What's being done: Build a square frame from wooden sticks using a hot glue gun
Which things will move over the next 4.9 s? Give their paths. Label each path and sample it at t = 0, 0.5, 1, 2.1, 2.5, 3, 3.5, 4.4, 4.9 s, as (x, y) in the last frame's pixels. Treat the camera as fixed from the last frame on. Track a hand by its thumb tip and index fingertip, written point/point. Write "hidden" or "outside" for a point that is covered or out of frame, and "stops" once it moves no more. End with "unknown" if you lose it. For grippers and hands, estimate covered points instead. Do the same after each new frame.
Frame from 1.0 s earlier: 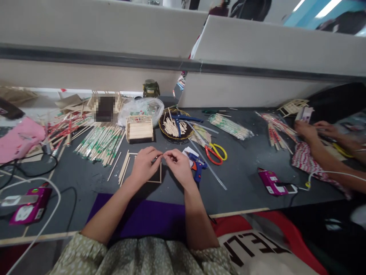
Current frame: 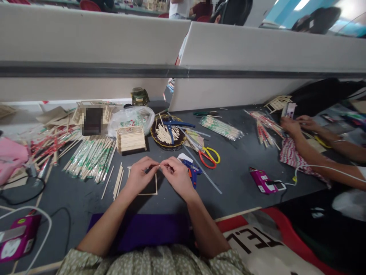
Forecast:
thin wooden stick: (148, 166) (144, 167) (145, 166) (129, 152) (129, 153) (129, 161) (128, 162) (129, 165) (141, 164)
dark blue hand cutter: (172, 126) (172, 126) (172, 126) (176, 122) (169, 142) (159, 170) (159, 172) (159, 175) (164, 174)
left hand: (158, 166)/(160, 167) (154, 165)/(156, 169) (155, 165)/(155, 170) (140, 150)/(141, 154) (141, 151)/(142, 155) (146, 163)/(148, 165) (145, 166)/(147, 167) (146, 169)/(148, 174) (158, 166)/(155, 172)
right hand: (162, 166)/(160, 169) (160, 165)/(157, 169) (164, 160)/(162, 161) (173, 131)/(182, 120) (170, 156)/(170, 139) (164, 177)/(161, 161) (164, 179)/(160, 163) (164, 183)/(158, 169) (165, 182)/(163, 173)

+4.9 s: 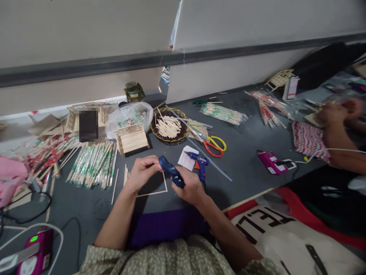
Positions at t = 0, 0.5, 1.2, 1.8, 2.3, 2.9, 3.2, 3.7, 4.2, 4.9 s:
thin wooden stick: (146, 166) (161, 163) (171, 159) (170, 161) (167, 165) (169, 165) (170, 162) (174, 158) (172, 158) (162, 167)
dark blue hand cutter: (172, 172) (181, 169) (188, 167) (188, 169) (188, 172) (188, 172) (188, 171) (189, 167) (199, 164) (193, 169)
left hand: (166, 166)/(163, 172) (176, 163)/(172, 165) (183, 161)/(182, 162) (183, 162)/(181, 164) (184, 166)/(180, 169) (186, 167)/(182, 171) (186, 164)/(181, 169) (187, 160)/(183, 164) (185, 158)/(182, 159) (175, 164)/(175, 164)
right hand: (174, 180)/(171, 171) (180, 179)/(180, 180) (184, 176)/(183, 177) (183, 178)/(183, 175) (187, 182)/(189, 171) (186, 184)/(186, 175) (183, 179)/(184, 177) (183, 174)/(182, 174) (189, 175)/(187, 174) (189, 178)/(193, 166)

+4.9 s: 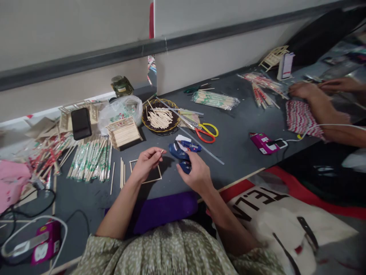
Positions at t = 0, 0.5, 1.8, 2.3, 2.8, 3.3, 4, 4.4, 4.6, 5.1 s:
thin wooden stick: (152, 156) (150, 160) (162, 151) (164, 149) (157, 152) (122, 162) (128, 161) (135, 162) (144, 167) (143, 160)
dark blue hand cutter: (181, 155) (174, 162) (176, 159) (181, 156) (188, 152) (153, 151) (155, 115) (153, 118) stops
left hand: (163, 152)/(165, 153) (165, 158)/(165, 163) (176, 151)/(171, 158) (175, 149)/(174, 153) (168, 148)/(170, 149) (131, 155)/(133, 159) (132, 161)/(137, 157) (137, 163)/(138, 158) (141, 166)/(143, 162) (131, 166)/(130, 165)
right hand: (179, 164)/(183, 153) (176, 171)/(176, 159) (176, 166)/(177, 166) (178, 162)/(178, 163) (182, 160)/(186, 149) (154, 157)/(160, 148) (150, 120)/(158, 111) (142, 149)/(140, 149) (150, 165)/(147, 166) (156, 158)/(154, 160)

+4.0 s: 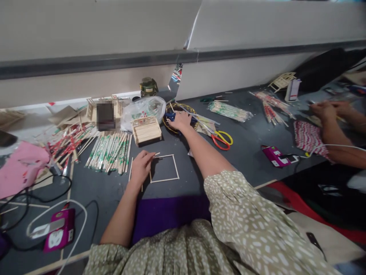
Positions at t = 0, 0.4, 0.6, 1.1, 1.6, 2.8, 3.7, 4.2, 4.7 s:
thin wooden stick: (148, 157) (157, 158) (164, 164) (160, 159) stops
left hand: (153, 157)/(157, 154) (156, 160)/(158, 155) (161, 164)/(162, 160) (148, 162)/(147, 162) (148, 161)/(147, 163) (150, 159)/(149, 164) (149, 161)/(149, 164) stops
right hand: (168, 121)/(177, 114) (167, 145)/(164, 146) (170, 162)/(167, 164) (174, 158)/(171, 159) (175, 157)/(175, 156) (176, 161)/(174, 158) stops

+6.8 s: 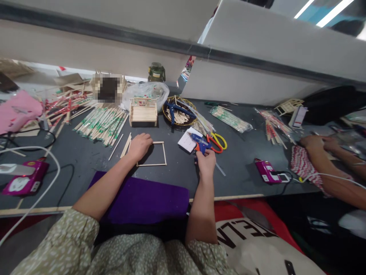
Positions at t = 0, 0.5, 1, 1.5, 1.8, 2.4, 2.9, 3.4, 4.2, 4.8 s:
blue hot glue gun with orange trigger: (202, 144) (192, 143) (191, 145) (204, 144) (185, 146) (201, 149) (202, 151) (203, 149) (184, 147) (187, 148)
right hand: (196, 151)/(201, 150) (188, 146)/(191, 149) (188, 147)/(189, 147) (193, 148)/(192, 148) (179, 150)/(178, 152) (196, 149)/(195, 152) (195, 152)/(196, 154) (197, 152)/(199, 151) (180, 151)/(179, 154) (181, 151)/(180, 154)

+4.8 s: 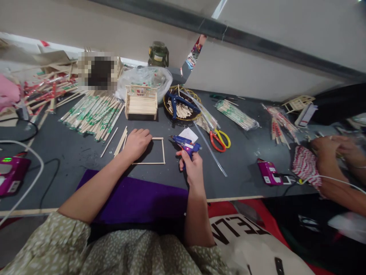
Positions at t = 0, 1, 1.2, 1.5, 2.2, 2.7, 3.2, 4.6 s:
blue hot glue gun with orange trigger: (188, 146) (183, 148) stops
right hand: (182, 150)/(180, 152) (178, 152)/(177, 155) stops

